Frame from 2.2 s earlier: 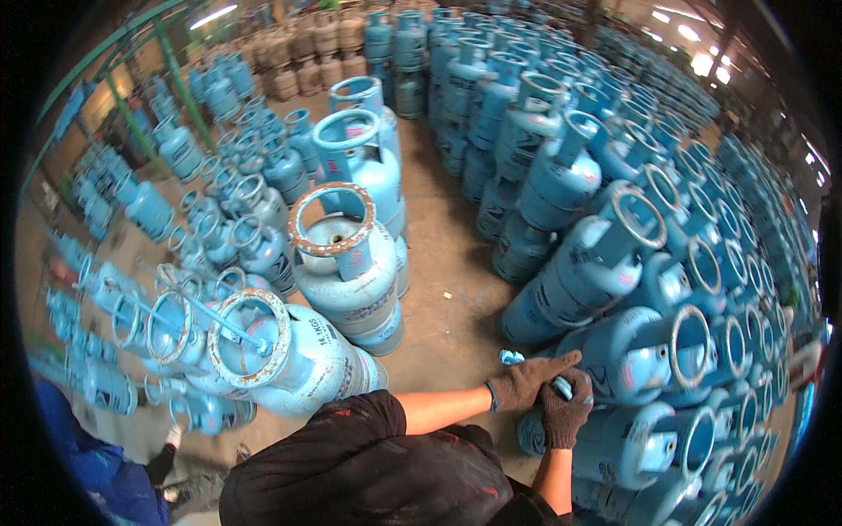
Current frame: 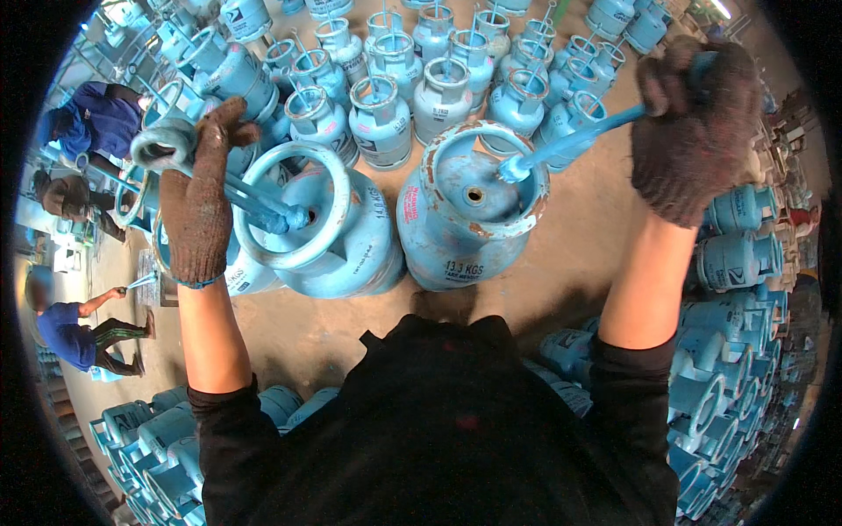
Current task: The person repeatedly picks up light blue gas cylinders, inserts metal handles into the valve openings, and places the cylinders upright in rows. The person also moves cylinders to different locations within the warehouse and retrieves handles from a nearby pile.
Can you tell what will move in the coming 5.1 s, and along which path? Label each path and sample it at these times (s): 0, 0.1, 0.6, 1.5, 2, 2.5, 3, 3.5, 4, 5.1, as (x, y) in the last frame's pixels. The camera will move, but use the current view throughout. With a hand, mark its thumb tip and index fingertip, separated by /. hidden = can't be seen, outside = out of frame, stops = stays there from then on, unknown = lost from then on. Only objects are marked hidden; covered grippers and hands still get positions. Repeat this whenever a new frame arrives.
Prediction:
blue metal rod handle with ring: (585, 134) (552, 129) (508, 129) (522, 128) (496, 135) (513, 134) (474, 99) (431, 65) (518, 123) (501, 123)
blue metal rod handle with ring: (237, 197) (246, 197) (240, 213) (249, 200) (262, 208) (242, 196) stops
blue metal rod handle with ring: (241, 187) (252, 186) (246, 199) (256, 189) (264, 198) (244, 185) (248, 186) (252, 188) (250, 188) (248, 181)
left hand: (201, 123)/(223, 105) (226, 130)/(243, 118) (213, 152)/(200, 133) (209, 124)/(203, 117) (236, 106)/(232, 101) (223, 137)/(218, 125) (206, 119)/(212, 122) (196, 130)/(204, 129) (192, 136)/(190, 125) (203, 127)/(206, 115)
right hand: (714, 87)/(719, 64) (591, 50)/(615, 30) (505, 52)/(503, 28) (538, 97)/(522, 58) (482, 69)/(480, 47) (503, 92)/(500, 66) (450, 89)/(459, 67) (450, 76)/(457, 48) (517, 76)/(478, 45) (497, 85)/(507, 48)

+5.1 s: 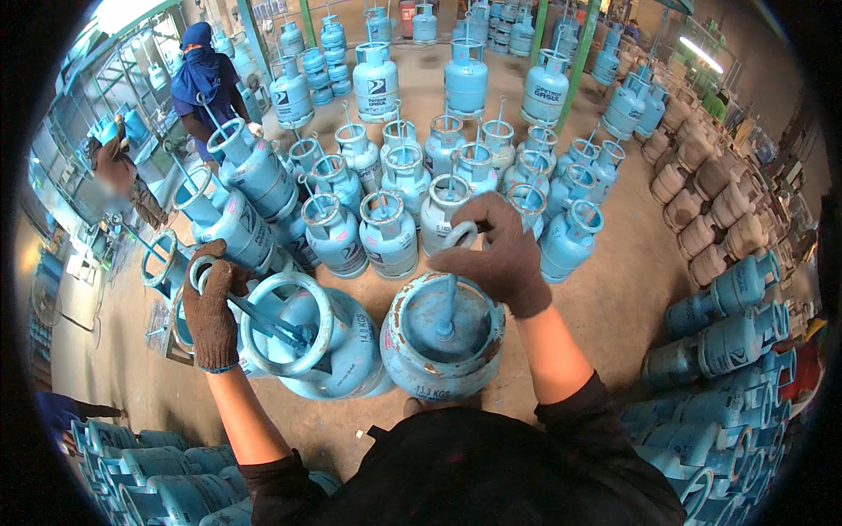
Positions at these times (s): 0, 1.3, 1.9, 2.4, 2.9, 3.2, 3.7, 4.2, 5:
light blue gas cylinder with rusty collar: (442, 342) (442, 342) (480, 359) (554, 381) (597, 409) (588, 389) (545, 326) (535, 274) (535, 274)
blue metal rod handle with ring: (451, 283) (454, 280) (600, 370) (664, 370) (658, 427) (654, 413) hidden hidden (561, 234)
blue metal rod handle with ring: (250, 316) (250, 316) (248, 311) (255, 307) (240, 313) (224, 323) (217, 305) (348, 334) (529, 348)
blue metal rod handle with ring: (253, 309) (252, 311) (251, 307) (256, 303) (242, 310) (226, 320) (220, 302) (345, 331) (531, 350)
left hand: (219, 262)/(223, 247) (213, 271)/(215, 249) (210, 260)/(208, 240) (215, 245)/(207, 234) (201, 258)/(190, 246) (177, 267)/(167, 255) (140, 247)/(131, 253) unknown
right hand: (441, 256)/(451, 221) (391, 354)/(417, 303) (479, 369)/(474, 358) (602, 374)/(597, 374) (615, 400)/(614, 405) (619, 373)/(618, 376) (580, 328)/(576, 323) (523, 237)/(523, 235) (536, 362)/(518, 340)

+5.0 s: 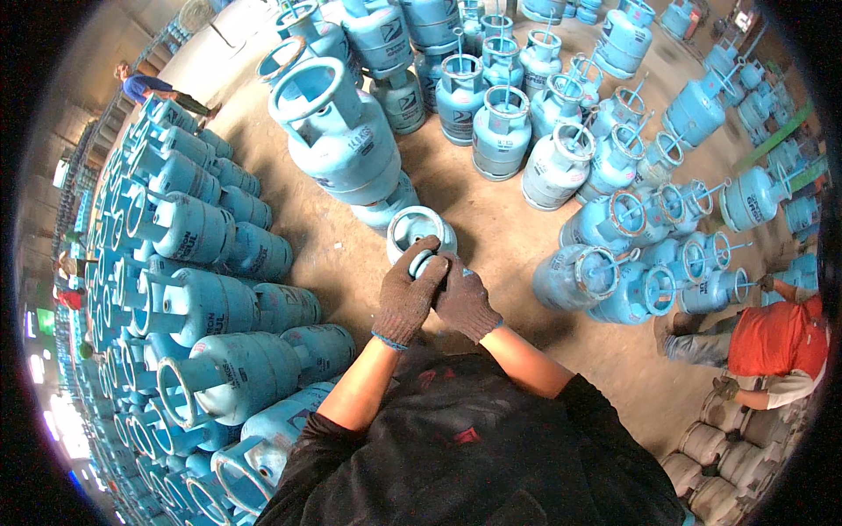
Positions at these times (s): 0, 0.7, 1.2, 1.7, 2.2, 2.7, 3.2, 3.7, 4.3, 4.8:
blue metal rod handle with ring: (426, 266) (402, 248) (423, 231) (415, 232) (416, 232) (416, 238) (418, 234) (423, 238) stops
blue metal rod handle with ring: (420, 263) (279, 248) (209, 193) (250, 73) (264, 60) (281, 54) (276, 50) (287, 34) (264, 51) (267, 51)
left hand: (440, 261)/(435, 245) (263, 230)/(270, 225) (152, 164)/(160, 161) (202, 44)/(213, 42) (254, 37)/(271, 35) (296, 21)/(301, 6) (275, 28)/(294, 20) (293, 29)/(305, 12) (268, 17)/(292, 10) (270, 30)/(294, 13)
right hand: (420, 285)/(436, 256) (414, 235)/(426, 232) (427, 230)/(435, 229) (414, 239)/(416, 237) (422, 234)/(428, 239) (411, 239)/(422, 238) (418, 235)/(428, 237) (423, 240)/(435, 238) (433, 237)/(441, 245) (432, 239)/(441, 242)

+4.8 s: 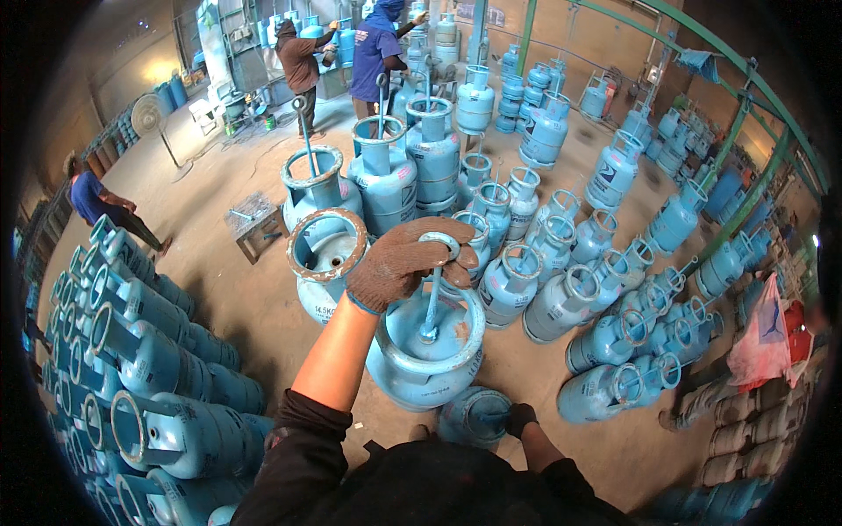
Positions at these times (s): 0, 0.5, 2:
blue metal rod handle with ring: (434, 289) (437, 298) (411, 290)
left hand: (448, 256)/(467, 227) (490, 261)/(499, 211) (386, 198)/(388, 192)
right hand: (506, 416)/(512, 416) (508, 421)/(514, 417) (499, 431)/(497, 425)

